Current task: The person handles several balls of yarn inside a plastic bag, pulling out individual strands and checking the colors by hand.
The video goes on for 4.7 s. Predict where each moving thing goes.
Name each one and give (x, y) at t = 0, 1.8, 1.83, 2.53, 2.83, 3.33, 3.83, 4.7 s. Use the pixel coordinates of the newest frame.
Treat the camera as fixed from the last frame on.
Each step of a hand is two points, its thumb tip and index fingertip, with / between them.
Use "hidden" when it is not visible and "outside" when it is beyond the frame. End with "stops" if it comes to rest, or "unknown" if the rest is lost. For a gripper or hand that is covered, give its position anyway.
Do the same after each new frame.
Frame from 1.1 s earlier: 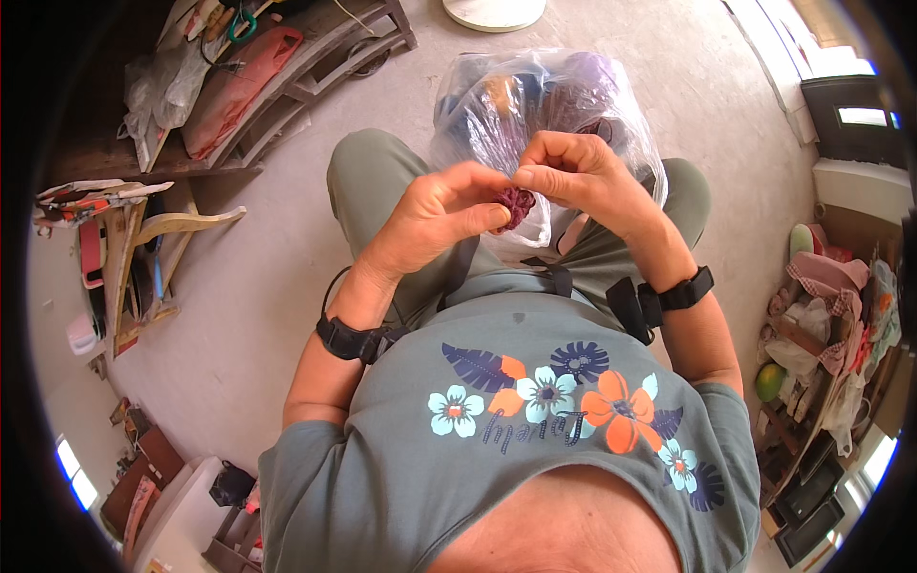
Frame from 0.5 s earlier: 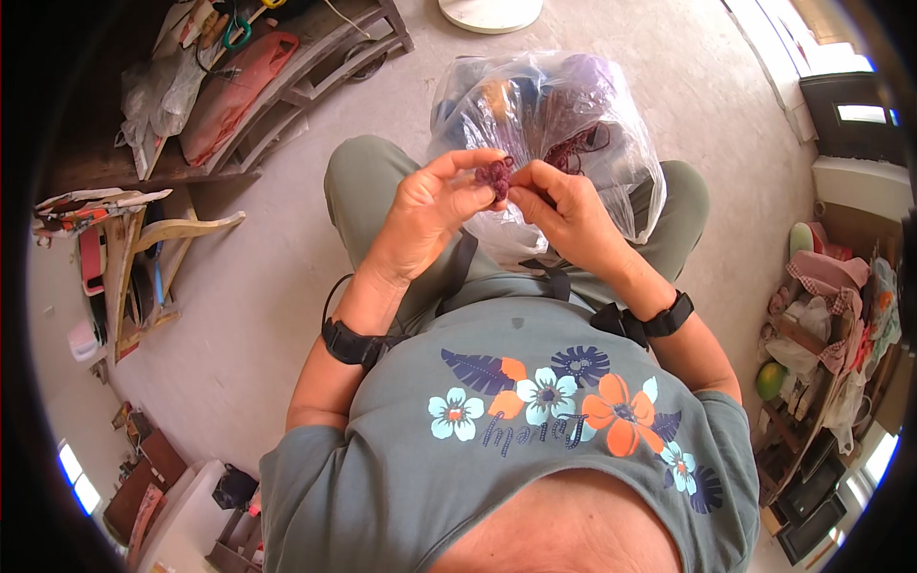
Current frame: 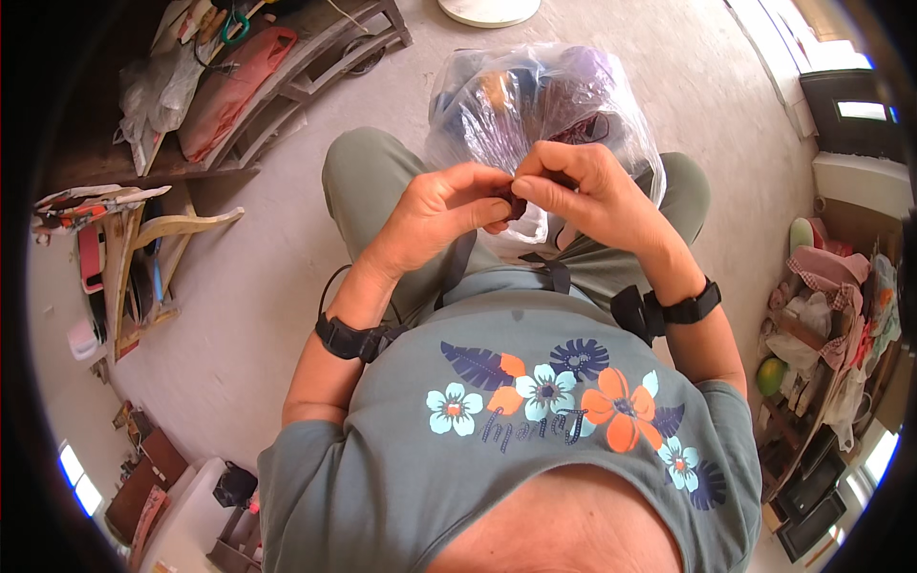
small maroon yarn ball: (513, 202) (525, 183) (529, 178) (581, 215) (569, 241) (548, 213) (562, 256) (588, 236)
left hand: (501, 208)/(512, 186) (512, 188)/(532, 172) (513, 185)/(531, 169) (554, 219)/(546, 222) (557, 228)/(552, 226) (520, 205)/(524, 204) (548, 248)/(545, 244) (552, 204)/(556, 204)
right hand: (524, 190)/(529, 194) (544, 181)/(534, 161) (545, 179)/(532, 156) (591, 217)/(589, 194) (582, 230)/(573, 221) (570, 230)/(543, 199) (571, 250)/(562, 237) (592, 223)/(578, 218)

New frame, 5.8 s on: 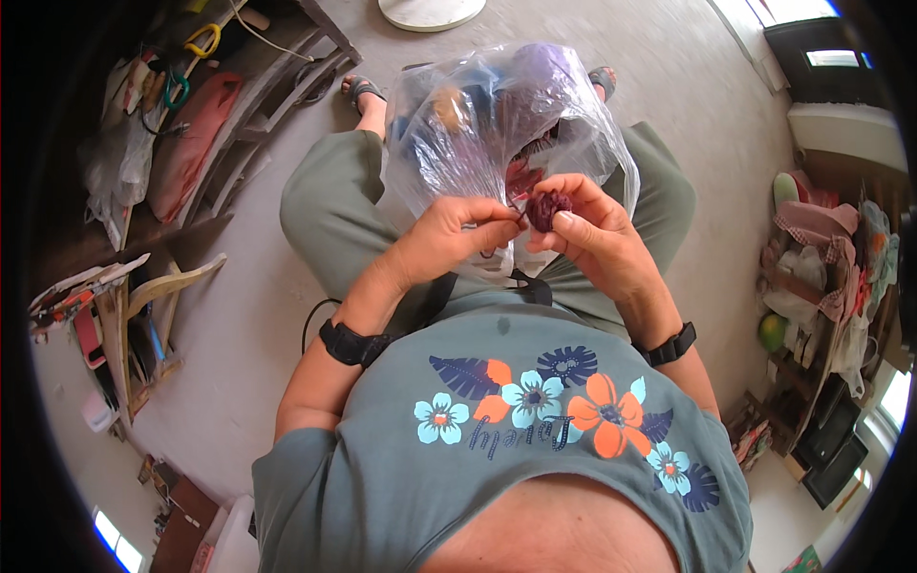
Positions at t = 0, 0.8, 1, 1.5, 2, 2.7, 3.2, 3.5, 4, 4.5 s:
small maroon yarn ball: (547, 211) (603, 209) (597, 214) (552, 237) (548, 237) (544, 237) (543, 231) (546, 237) (559, 232) (549, 216)
left hand: (510, 231)/(520, 229) (521, 213)/(532, 194) (470, 185)/(490, 164) (360, 162)/(409, 210) (357, 164)/(437, 150) (345, 160)/(416, 140) (373, 155)/(441, 142) (525, 230)/(544, 194) (522, 222)/(531, 221) (526, 255)/(529, 251)
right hand: (560, 211)/(541, 188) (627, 201)/(584, 184) (617, 203)/(578, 194) (572, 226)/(542, 220) (566, 224)/(538, 220) (564, 223)/(536, 220) (564, 221)/(533, 211) (567, 227)/(532, 216) (583, 227)/(554, 208) (552, 218)/(547, 200)

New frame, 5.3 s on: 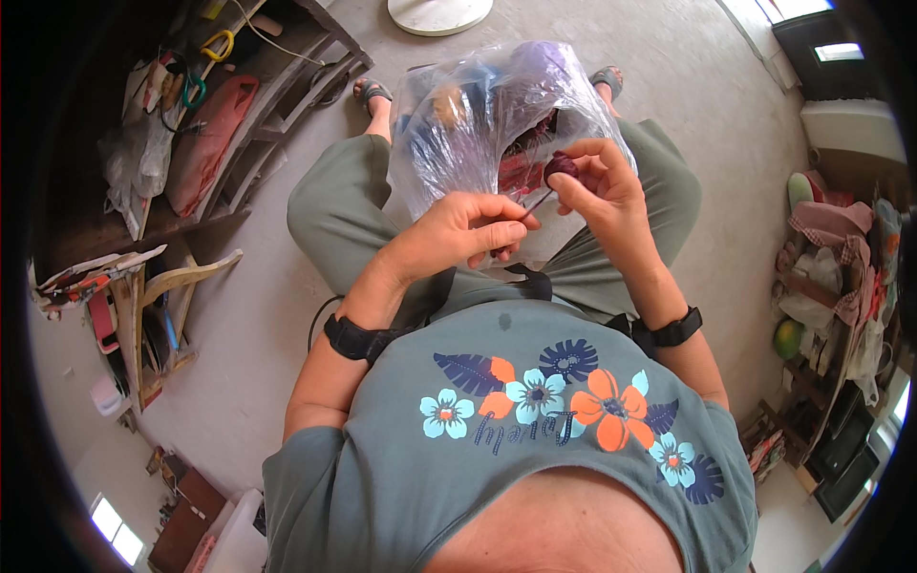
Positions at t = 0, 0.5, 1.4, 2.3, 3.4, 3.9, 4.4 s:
small maroon yarn ball: (560, 172) (599, 184) (807, 165) (648, 135) (518, 181) (515, 204) (511, 230)
left hand: (521, 230)/(532, 234) (515, 217)/(523, 209) (361, 157)/(378, 165) (432, 151)/(434, 105) (502, 216)/(509, 214) (488, 196)/(491, 198) (490, 204)/(492, 204)
right hand: (560, 178)/(563, 160) (629, 176)/(574, 154) (816, 186)/(807, 156) (676, 129)/(631, 110) (529, 180)/(516, 166) (522, 204)/(505, 188) (512, 211)/(504, 215)

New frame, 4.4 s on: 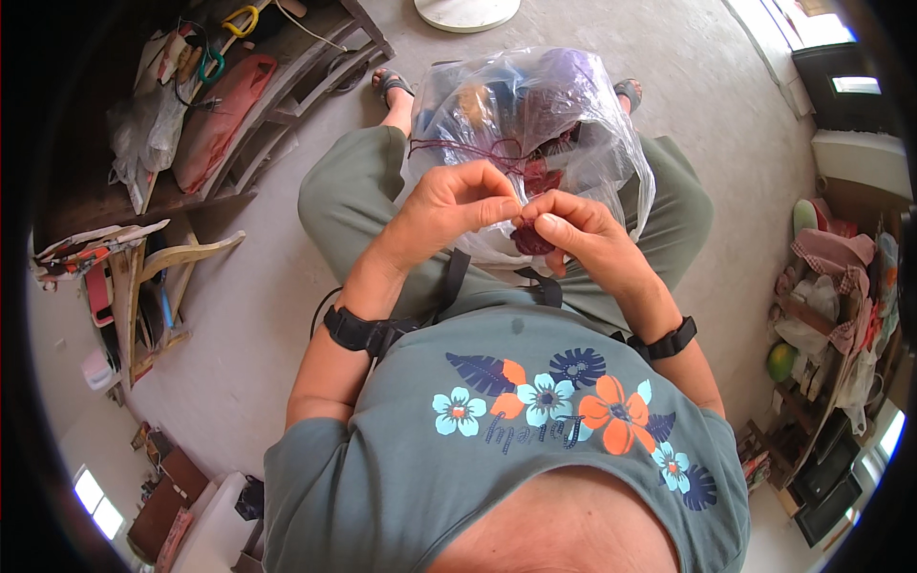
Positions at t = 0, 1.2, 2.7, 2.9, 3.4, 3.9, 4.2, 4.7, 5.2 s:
small maroon yarn ball: (533, 236) (532, 233) (547, 241) (549, 201) (539, 236) (546, 197) (538, 228) (538, 222) (549, 191)
left hand: (515, 209)/(516, 209) (515, 218)/(516, 218) (516, 210)/(519, 212) (515, 229)/(521, 227) (523, 227)/(523, 221) (525, 241)/(529, 240) (507, 211)/(510, 210) (519, 235)/(520, 238) (528, 222)/(536, 220)
right hand: (537, 218)/(527, 221) (535, 223)/(532, 217) (554, 220)/(531, 219) (564, 198)/(548, 176) (539, 216)/(536, 227) (553, 196)/(551, 176) (546, 216)/(529, 212) (533, 222)/(534, 208) (560, 192)/(553, 172)

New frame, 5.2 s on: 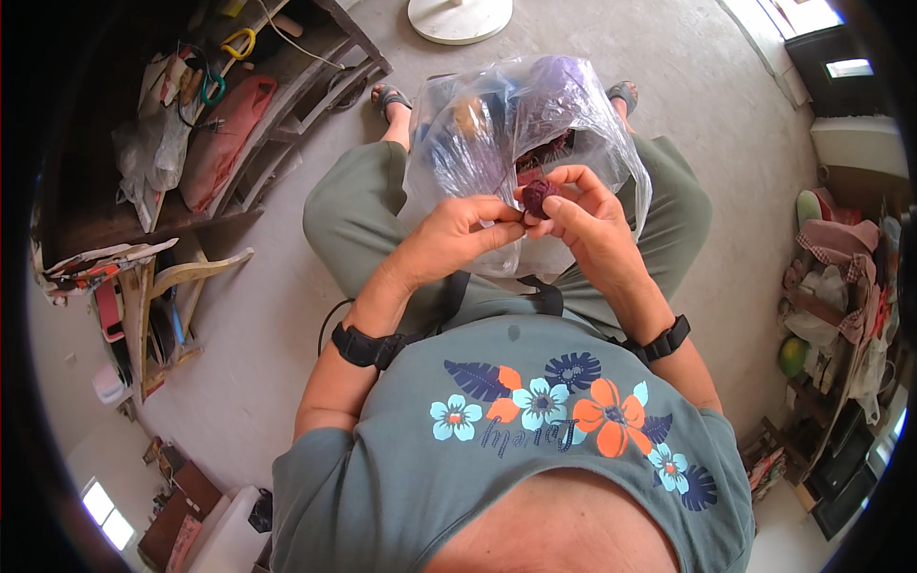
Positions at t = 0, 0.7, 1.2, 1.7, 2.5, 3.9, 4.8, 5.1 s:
small maroon yarn ball: (540, 198) (593, 204) (571, 253) (575, 198) (563, 236) (566, 231) (565, 131) (546, 117)
left hand: (522, 229)/(530, 228) (534, 224)/(544, 219) (530, 225)/(533, 226) (540, 263)/(551, 259) (533, 255)/(538, 253) (535, 248)/(539, 244) (172, 114)/(194, 85) unknown
right hand: (550, 198)/(543, 179) (608, 195)/(580, 174) (579, 239)/(560, 236) (573, 210)/(579, 189) (562, 242)/(560, 227) (567, 223)/(564, 218) (581, 119)/(562, 111) (559, 105)/(541, 105)

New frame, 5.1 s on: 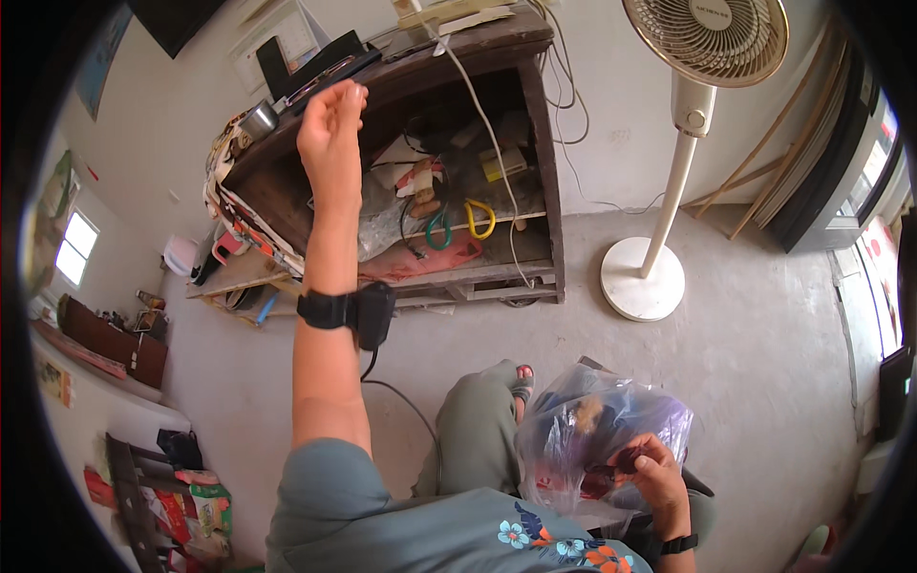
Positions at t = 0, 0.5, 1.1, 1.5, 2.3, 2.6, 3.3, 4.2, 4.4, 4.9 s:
small maroon yarn ball: (629, 460) (661, 420) (653, 433) (647, 437) (645, 447) (646, 448) (634, 447) stops
smartphone: (403, 43) (392, 42) (311, 84) (339, 246) (460, 306) (478, 274) (485, 263) stops
left hand: (353, 90)/(354, 84) (409, 44)/(372, 58) (303, 96)/(295, 97) (323, 280)/(320, 274) (440, 323)/(440, 318) (467, 296)/(463, 290) (476, 282)/(470, 277) (465, 254)/(470, 244) (461, 268)/(463, 255) (474, 293)/(478, 276)
right hand: (641, 459)/(633, 447) (672, 419)/(660, 409) (667, 431)/(653, 419) (661, 434)/(647, 423) (658, 443)/(648, 438) (660, 445)/(649, 439) (647, 443)/(638, 437) (651, 433)/(641, 430) stops

